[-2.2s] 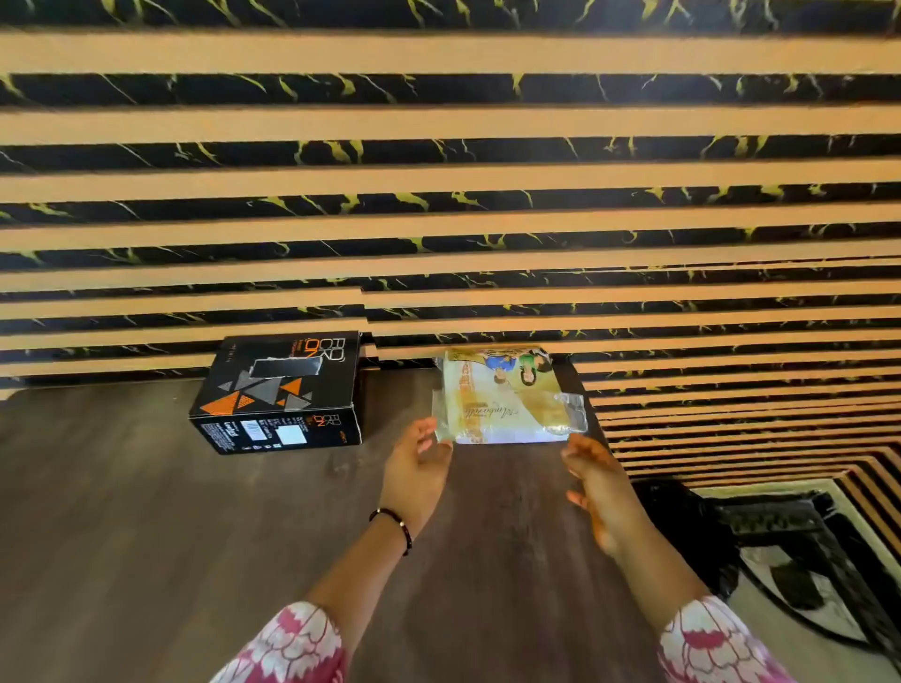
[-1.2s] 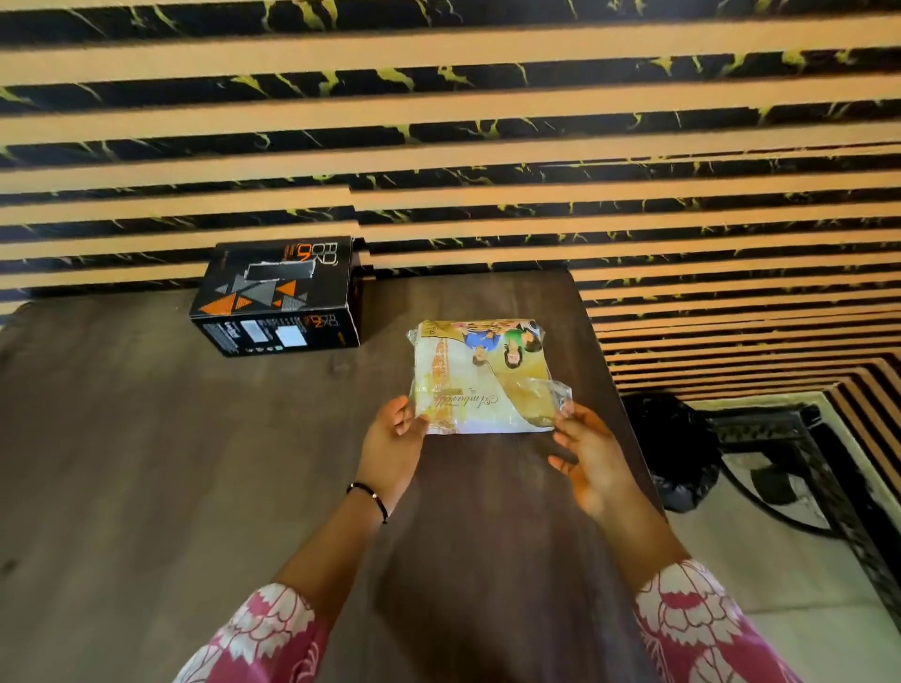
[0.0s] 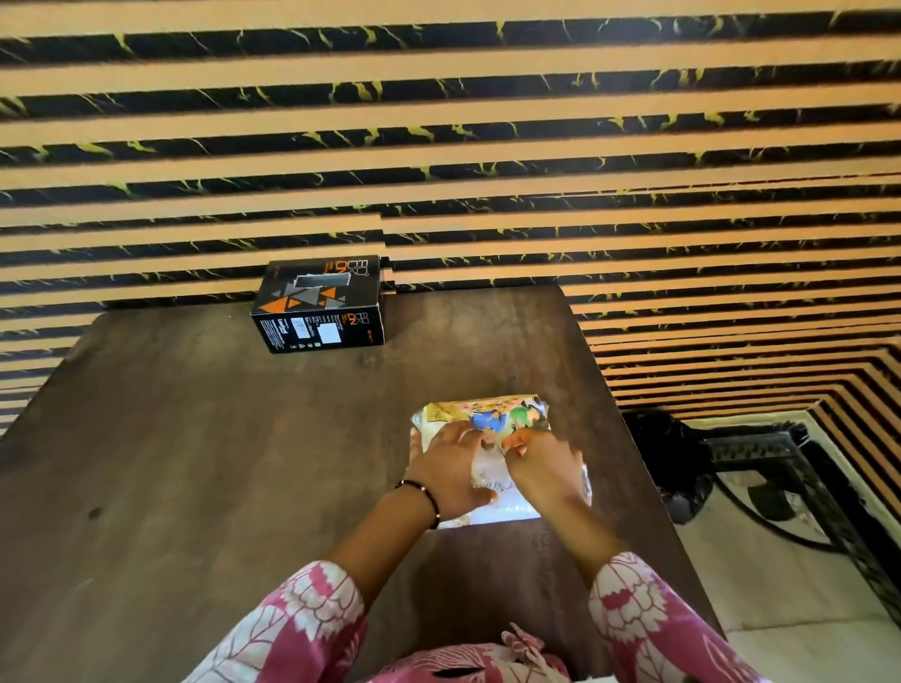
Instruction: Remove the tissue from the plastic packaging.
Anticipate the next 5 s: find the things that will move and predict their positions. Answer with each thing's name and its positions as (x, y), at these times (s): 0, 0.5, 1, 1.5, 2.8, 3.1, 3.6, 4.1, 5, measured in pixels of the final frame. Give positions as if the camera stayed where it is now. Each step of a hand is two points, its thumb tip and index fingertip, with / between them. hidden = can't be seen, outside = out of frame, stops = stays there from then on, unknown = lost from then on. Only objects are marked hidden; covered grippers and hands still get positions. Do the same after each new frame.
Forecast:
clear and gold plastic packaging: (496, 459) (493, 460) (493, 461) (493, 461) (504, 448) (507, 467) (513, 475) (521, 473) (528, 458)
left hand: (494, 489)/(485, 428) (490, 501)/(476, 428) (489, 501)/(475, 427) (490, 501)/(476, 427) (511, 476)/(493, 448) (502, 503)/(499, 482) (501, 464)/(504, 469) (504, 448)/(510, 454) (518, 439)/(522, 442)
right hand: (516, 446)/(514, 442) (491, 435)/(506, 447) (499, 441)/(510, 446) (494, 442)/(501, 445) (540, 524)/(535, 526) (549, 542)/(542, 540) (537, 549)/(524, 546) (514, 531)/(499, 518) (511, 498)/(510, 489)

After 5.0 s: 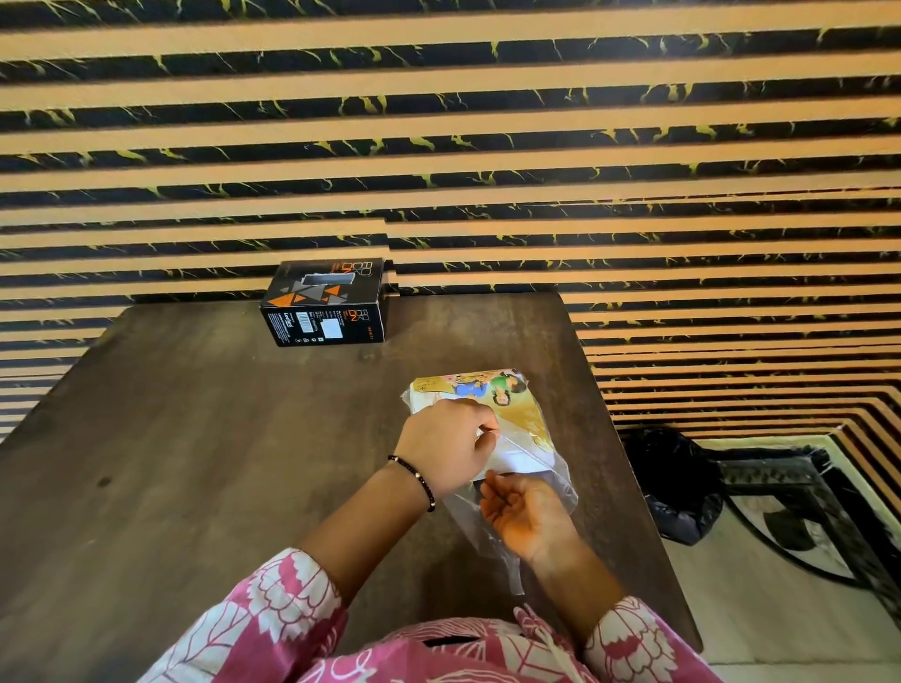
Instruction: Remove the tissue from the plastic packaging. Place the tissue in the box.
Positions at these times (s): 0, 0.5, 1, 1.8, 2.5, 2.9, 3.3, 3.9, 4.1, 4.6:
clear and gold plastic packaging: (501, 442) (490, 421) (505, 482) (470, 489) (457, 486) (414, 459) (374, 468) (371, 493) (384, 495) (267, 499)
stack of white tissues with orange border: (503, 430) (493, 417) (501, 463) (517, 492) (557, 480) (592, 442) (555, 456) stops
left hand: (492, 423)/(497, 427) (528, 452)/(528, 455) (454, 414)/(437, 428) (396, 436)/(397, 444) (460, 492)/(434, 445) (416, 471)/(404, 441) (425, 482)/(403, 435) (390, 481)/(366, 445) (376, 508)/(353, 463) (173, 530)/(179, 491)
right hand: (489, 485)/(487, 476) (505, 472)/(493, 465) (516, 465)/(514, 448) (552, 487)/(549, 459) (589, 472)/(585, 444) (605, 463)/(623, 452) (552, 491)/(560, 480) (462, 533)/(457, 532) (393, 546)/(402, 494) (198, 571)/(239, 495)

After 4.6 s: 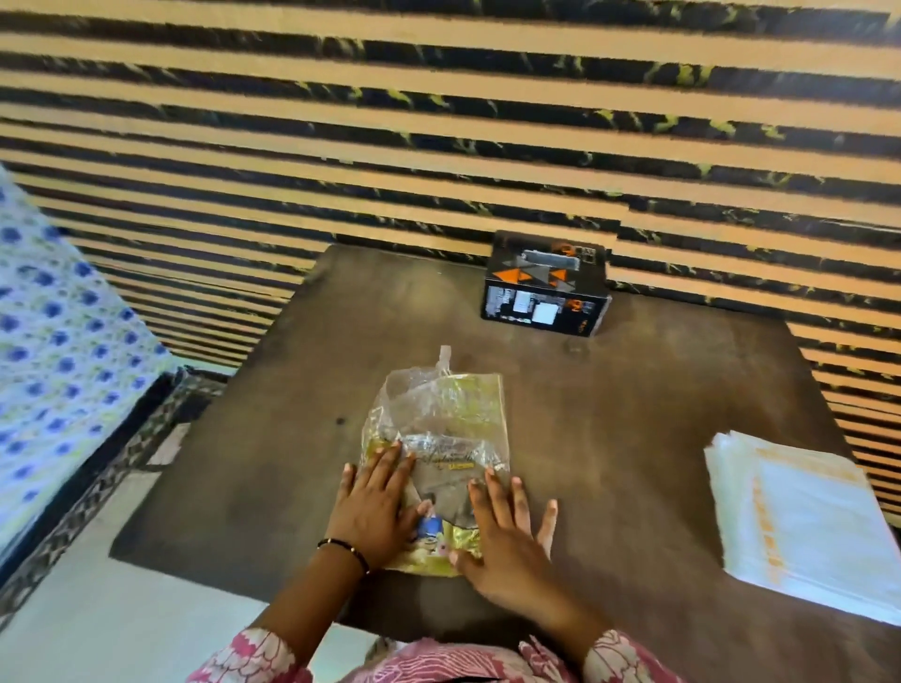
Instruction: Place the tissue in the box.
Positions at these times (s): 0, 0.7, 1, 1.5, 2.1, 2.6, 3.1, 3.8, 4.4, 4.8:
clear and gold plastic packaging: (436, 462) (330, 426) (323, 428) (304, 420) stops
black cardboard box with orange triangles: (545, 283) (545, 283) (545, 283) (545, 283) (545, 289) (528, 374) (532, 416) (523, 418) stops
left hand: (435, 498)/(412, 451) (297, 446)/(295, 397) (322, 414)/(327, 383) (487, 322)/(466, 293) (515, 309)/(504, 282) (473, 419)/(449, 380) (488, 404)/(475, 373) (582, 411)/(565, 360) stops
right hand: (448, 541)/(473, 472) (317, 483)/(336, 434) (367, 470)/(389, 415) (561, 347)/(594, 326) (582, 316)/(607, 301) (581, 444)/(602, 406) (608, 480)/(615, 450) (607, 381)/(611, 360) (649, 407)/(648, 383) (621, 473)/(655, 432)

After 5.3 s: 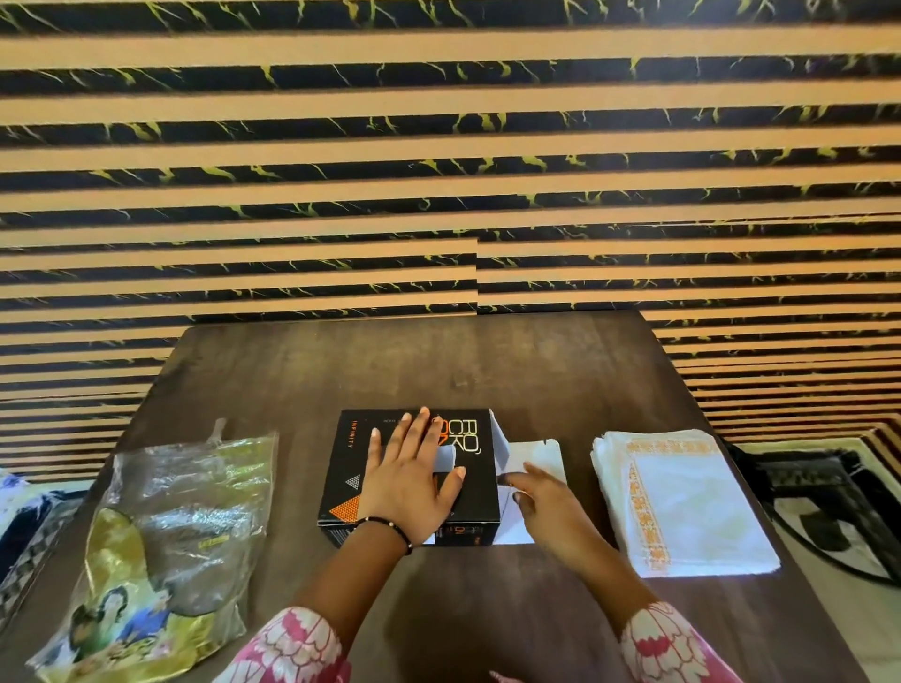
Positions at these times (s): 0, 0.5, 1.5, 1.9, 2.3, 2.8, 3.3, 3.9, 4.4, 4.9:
stack of white tissues with orange border: (681, 503) (681, 503) (681, 503) (681, 503) (681, 503) (681, 503) (674, 493) (653, 485) (659, 505) (666, 527)
black cardboard box with orange triangles: (414, 475) (410, 478) (411, 478) (411, 479) (405, 482) (408, 484) (423, 485) (461, 504) stops
left hand: (460, 462)/(438, 411) (477, 479)/(441, 413) (484, 536)/(465, 431) (486, 544)/(468, 435) (487, 536)/(465, 433) (474, 506)/(467, 435) (476, 474)/(465, 433) (604, 500)/(680, 534) unknown
right hand: (516, 486)/(499, 469) (503, 573)/(476, 561) (502, 407)/(495, 411) (490, 399)/(476, 414) (510, 423)/(505, 426) (610, 514)/(643, 481) (642, 545)/(648, 482) (742, 539)/(705, 490) (870, 588)/(796, 492) (778, 529)/(718, 532)

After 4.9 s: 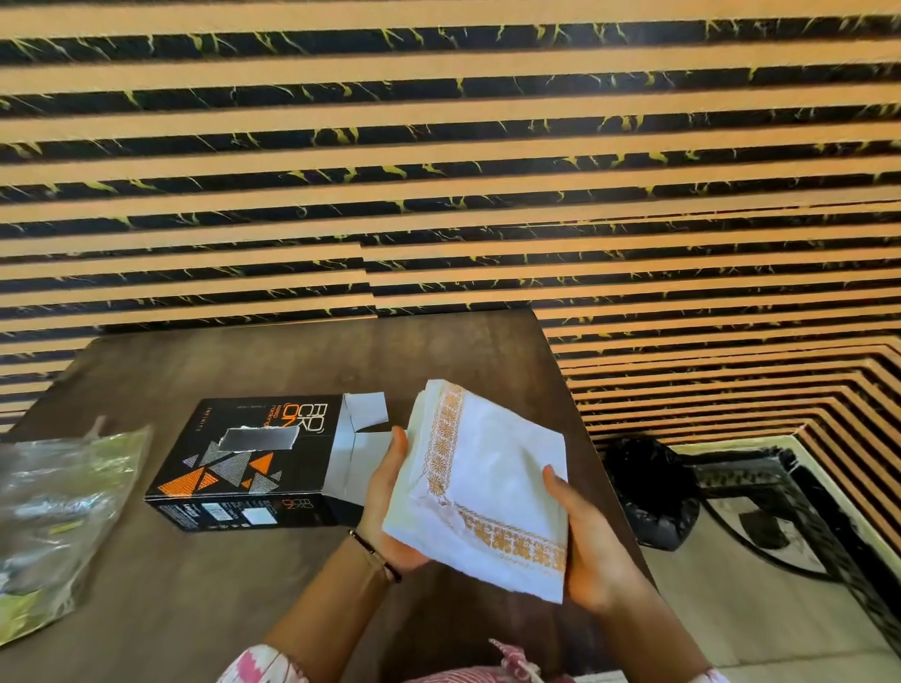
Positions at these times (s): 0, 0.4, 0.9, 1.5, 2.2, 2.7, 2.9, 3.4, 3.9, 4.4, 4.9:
stack of white tissues with orange border: (481, 487) (486, 495) (442, 432) (403, 479) (411, 450) (403, 462) (393, 470) (388, 462) (412, 414) (356, 380) (324, 467)
black cardboard box with orange triangles: (251, 460) (251, 460) (233, 450) (233, 447) (220, 440) (221, 439) (217, 440) (214, 438) (194, 429) (128, 406) (128, 406)
left hand: (419, 431)/(466, 433) (452, 480)/(460, 455) (351, 425)/(338, 378) (342, 489)/(339, 410) (350, 485)/(338, 403) (348, 488)/(344, 411) (350, 490)/(343, 411) (352, 488)/(344, 409) (338, 449)/(327, 396) (333, 397)/(349, 386) (299, 451)/(335, 443)
right hand: (541, 470)/(498, 479) (518, 490)/(510, 463) (461, 447)/(459, 427) (410, 457)/(431, 436) (430, 443)/(428, 427) (423, 452)/(430, 427) (399, 466)/(424, 442) (405, 454)/(406, 430) (431, 423)/(433, 400) (358, 422)/(382, 380) (417, 392)/(385, 420)

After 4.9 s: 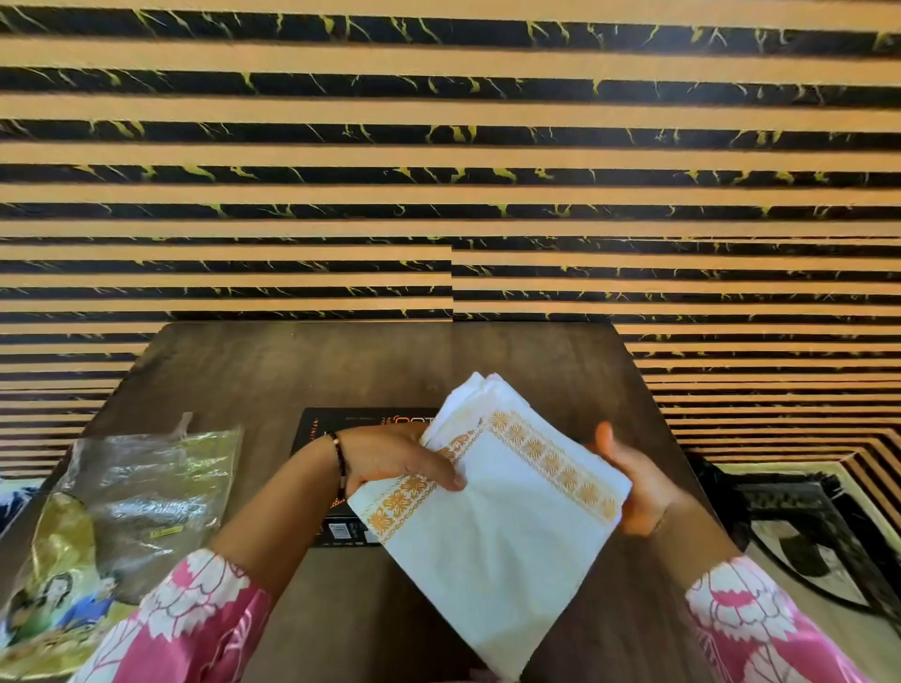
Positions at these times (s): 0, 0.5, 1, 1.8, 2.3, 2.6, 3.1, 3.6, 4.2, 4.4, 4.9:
stack of white tissues with orange border: (493, 514) (521, 444) (497, 455) (506, 454) (510, 466) (513, 471) (516, 479) (510, 482) (501, 482) (507, 485) (554, 483)
black cardboard box with orange triangles: (359, 451) (359, 451) (359, 451) (359, 451) (370, 472) (370, 473) (369, 473) (367, 474) (369, 477) (370, 479) (366, 486)
left hand: (458, 491)/(477, 478) (390, 381)/(446, 422) (444, 401)/(476, 413) (465, 443)/(468, 402) (461, 475)/(438, 419) (465, 501)/(434, 422) (464, 503)/(435, 422) (464, 508)/(437, 426) (465, 511)/(436, 426) (465, 509)/(437, 426) (533, 462)/(503, 358)
right hand: (622, 450)/(546, 462) (584, 461)/(537, 443) (533, 439)/(512, 435) (549, 487)/(518, 447) unknown

